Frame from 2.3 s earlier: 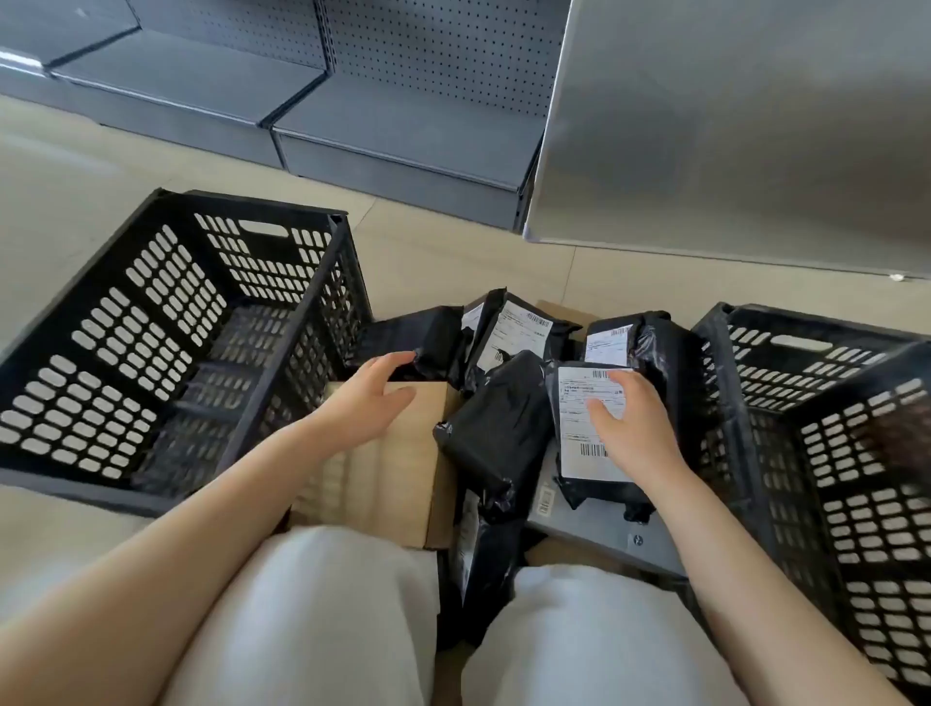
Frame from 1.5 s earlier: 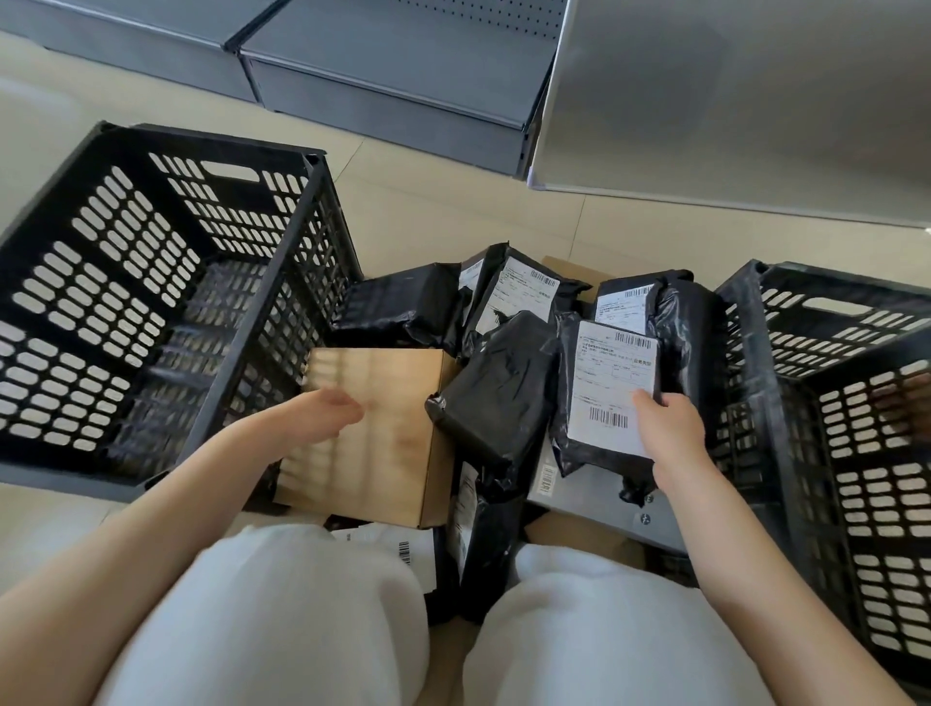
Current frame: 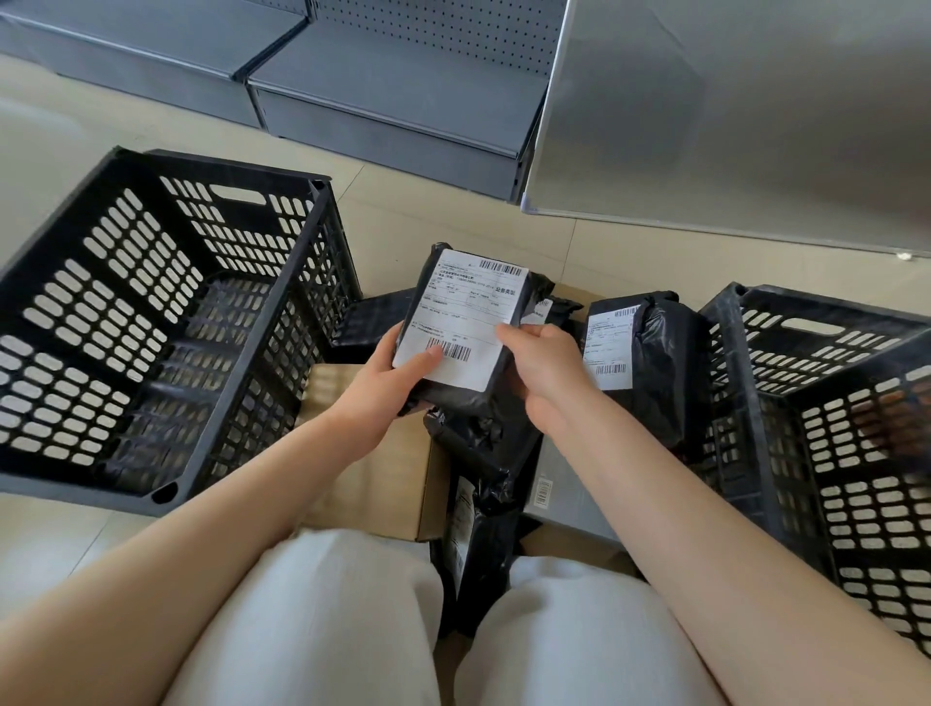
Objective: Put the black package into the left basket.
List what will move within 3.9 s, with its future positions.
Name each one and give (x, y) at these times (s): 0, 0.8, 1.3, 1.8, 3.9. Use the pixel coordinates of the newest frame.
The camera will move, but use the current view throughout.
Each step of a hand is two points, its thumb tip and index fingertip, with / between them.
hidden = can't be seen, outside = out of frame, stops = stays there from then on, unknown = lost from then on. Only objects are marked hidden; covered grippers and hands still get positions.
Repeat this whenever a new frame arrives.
black package with white label: (468, 323) (379, 306) (228, 239) (186, 251) (264, 318)
left hand: (440, 349)/(431, 323) (350, 324)/(348, 305) (195, 254)/(197, 247) (161, 268)/(166, 262) (256, 320)/(252, 321)
right hand: (492, 327)/(503, 331) (449, 329)/(448, 323) (272, 347)/(289, 359) (227, 344)/(256, 340) (184, 396)/(237, 386)

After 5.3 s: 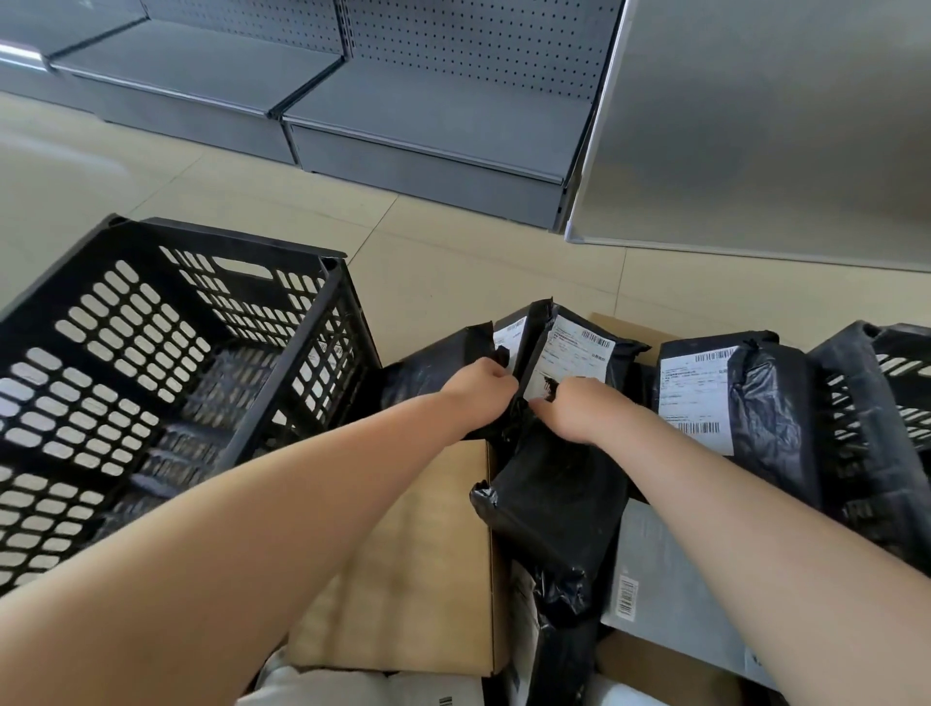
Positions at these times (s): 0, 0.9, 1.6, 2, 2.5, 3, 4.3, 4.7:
black package with white label: (556, 488) (576, 464) (578, 366) (569, 336) (559, 328) (517, 291) (174, 362) (209, 381)
left hand: (503, 385)/(498, 402) (522, 400)/(528, 408) (548, 337)/(569, 371) (527, 336)/(547, 357) (526, 328)/(537, 351) (486, 278)/(489, 293) (123, 358)/(126, 360) (172, 366)/(159, 370)
right hand: (530, 392)/(555, 400) (600, 392)/(603, 396) (631, 333)/(631, 329) (624, 326)/(630, 324) (614, 330)/(602, 322) (589, 308)/(567, 316) (261, 365)/(304, 350) (255, 365)/(294, 350)

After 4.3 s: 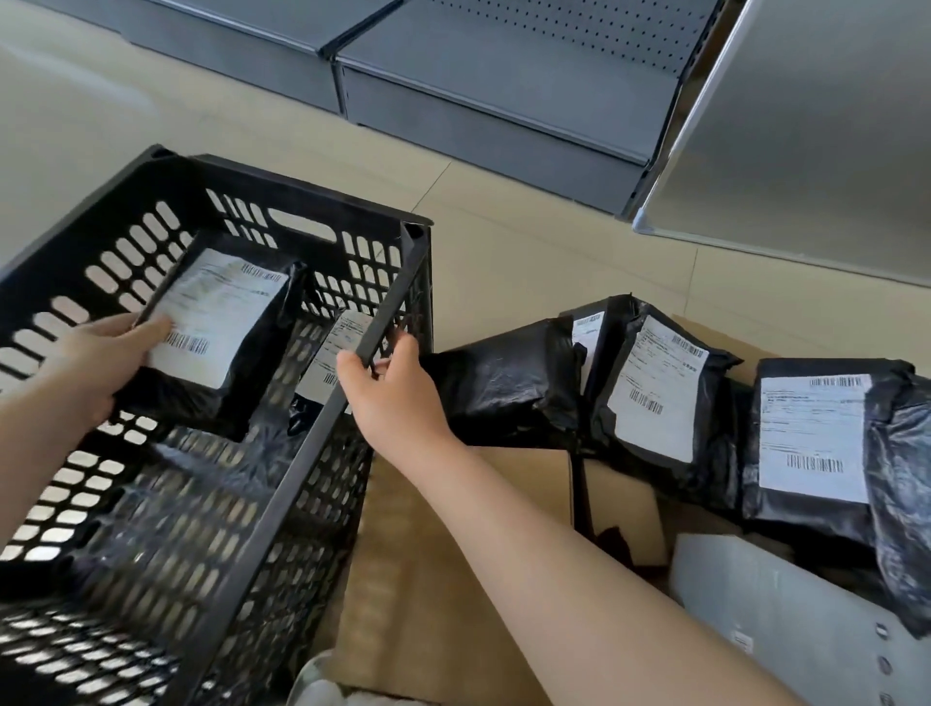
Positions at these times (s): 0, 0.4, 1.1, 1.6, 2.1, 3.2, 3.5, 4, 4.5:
black package with white label: (218, 328) (252, 351) (291, 372) stops
black package with white label: (502, 381) (502, 381) (502, 381) (502, 381) (502, 381) (502, 382) (503, 379) (502, 380) (520, 374)
left hand: (164, 318)/(165, 320) (215, 332)/(197, 333) (261, 365)/(250, 368) (276, 348)/(251, 353) (340, 277)/(347, 248) (476, 442)/(455, 391) (495, 454)/(490, 402) (507, 456)/(475, 379) (502, 438)/(463, 362)
right hand: (341, 348)/(381, 332) (336, 348)/(372, 331) (338, 351)/(369, 330) (343, 353)/(377, 325) (371, 367)/(380, 359) (549, 414)/(561, 420) (549, 386)/(561, 398) (555, 360)/(565, 377) (577, 329)/(594, 351)

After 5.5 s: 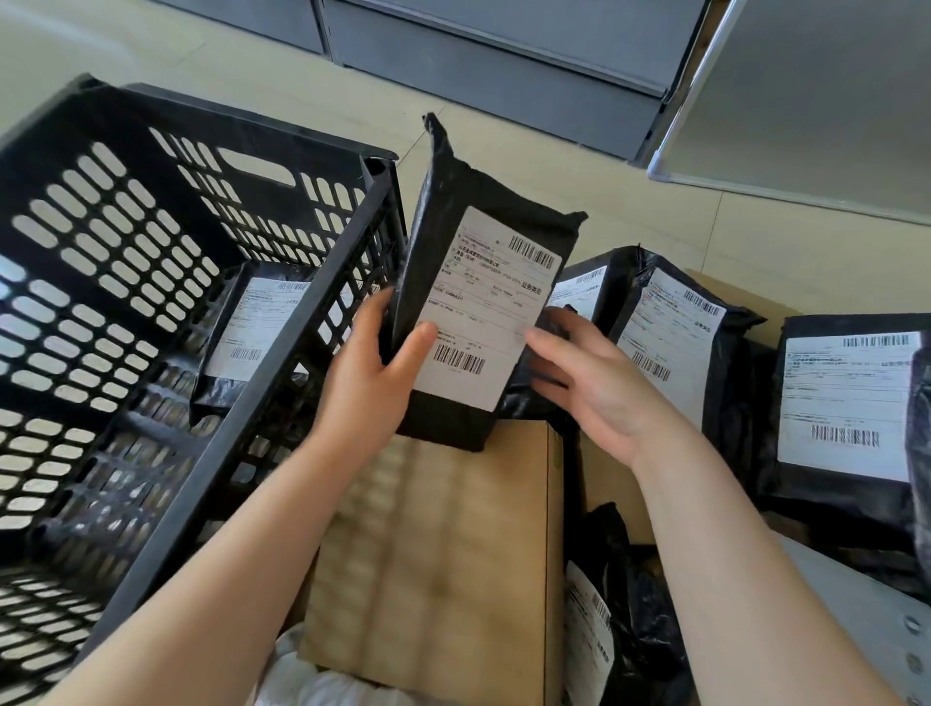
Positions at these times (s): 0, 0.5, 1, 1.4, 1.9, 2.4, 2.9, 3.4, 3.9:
black package with white label: (477, 298) (499, 321) (296, 148) (97, 224) (92, 467) (143, 487) (165, 525) (195, 510) (177, 512)
left hand: (428, 324)/(411, 291) (442, 326)/(458, 316) (284, 234)/(298, 197) (76, 260)/(112, 247) (100, 487)/(134, 450) (190, 500)/(197, 455) (204, 534)/(196, 473) (235, 530)/(217, 471) (234, 408)/(235, 436)
right hand: (523, 336)/(529, 310) (534, 328)/(521, 319) (493, 191)/(438, 221) (270, 294)/(318, 232) (257, 327)/(305, 253) (259, 325)/(301, 249) (262, 327)/(304, 252) (264, 326)/(302, 253) (264, 327)/(297, 248)

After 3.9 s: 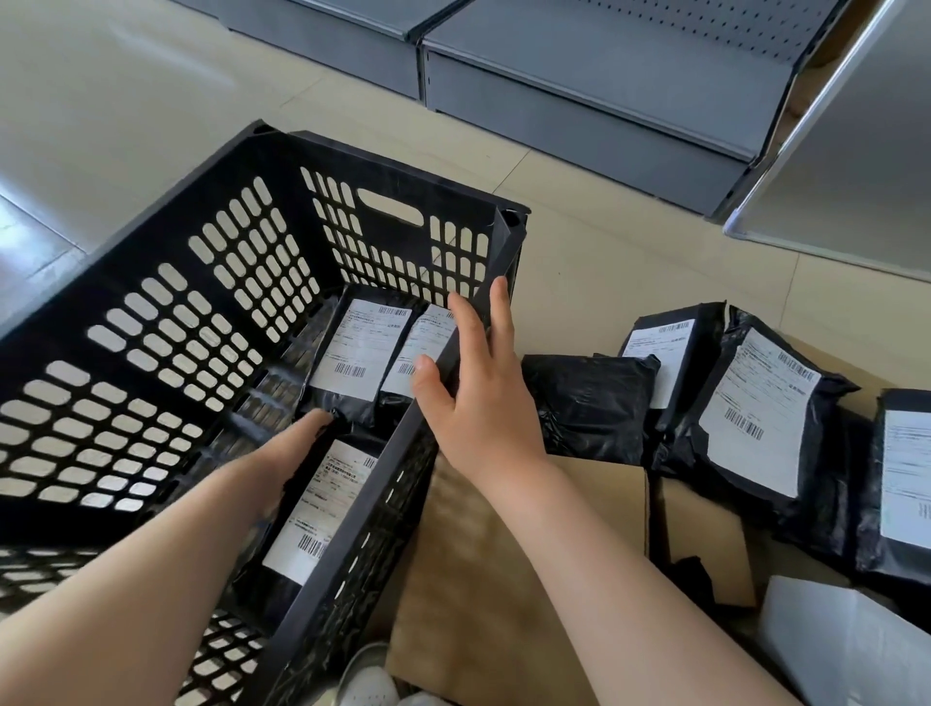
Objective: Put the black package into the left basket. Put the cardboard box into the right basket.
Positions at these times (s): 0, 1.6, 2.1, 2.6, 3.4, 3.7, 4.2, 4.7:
black package with white label: (419, 349) (433, 332) (440, 335) (446, 338) hidden hidden hidden hidden
black package with white label: (313, 517) (334, 519) (334, 519) (334, 519) hidden hidden hidden hidden
brown cardboard box: (509, 585) (509, 585) (509, 585) (509, 585) (509, 585) (509, 585) (515, 574) (533, 569)
left hand: (338, 421)/(334, 447) (420, 376)/(413, 336) unknown
right hand: (419, 357)/(449, 289) (418, 356)/(447, 291) (417, 356)/(450, 290) (477, 363)/(504, 301) (784, 386)/(793, 329) (749, 496)/(754, 457) (619, 550)/(647, 517) (642, 562)/(660, 530)

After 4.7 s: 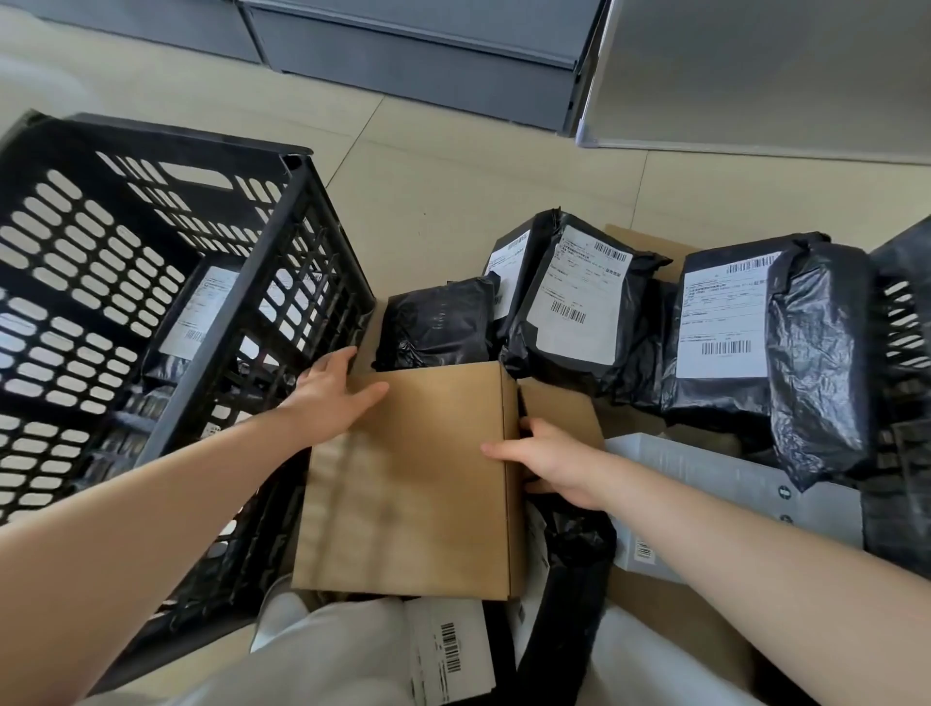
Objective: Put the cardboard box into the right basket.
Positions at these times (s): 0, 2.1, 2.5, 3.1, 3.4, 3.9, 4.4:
brown cardboard box: (412, 480) (471, 364) (475, 346) (492, 364) (489, 335) (505, 366) (494, 433)
left hand: (384, 383)/(352, 344) (350, 297)/(361, 305) (362, 332)/(354, 286) (367, 337)/(383, 343) (386, 343)/(389, 345) (354, 335)/(375, 354) (372, 313)/(407, 352)
right hand: (478, 445)/(514, 421) (625, 271)/(641, 294) (593, 334)/(582, 302) (620, 303)/(598, 327) (663, 304)/(617, 333) (661, 333)/(634, 331) (618, 264)/(585, 285)

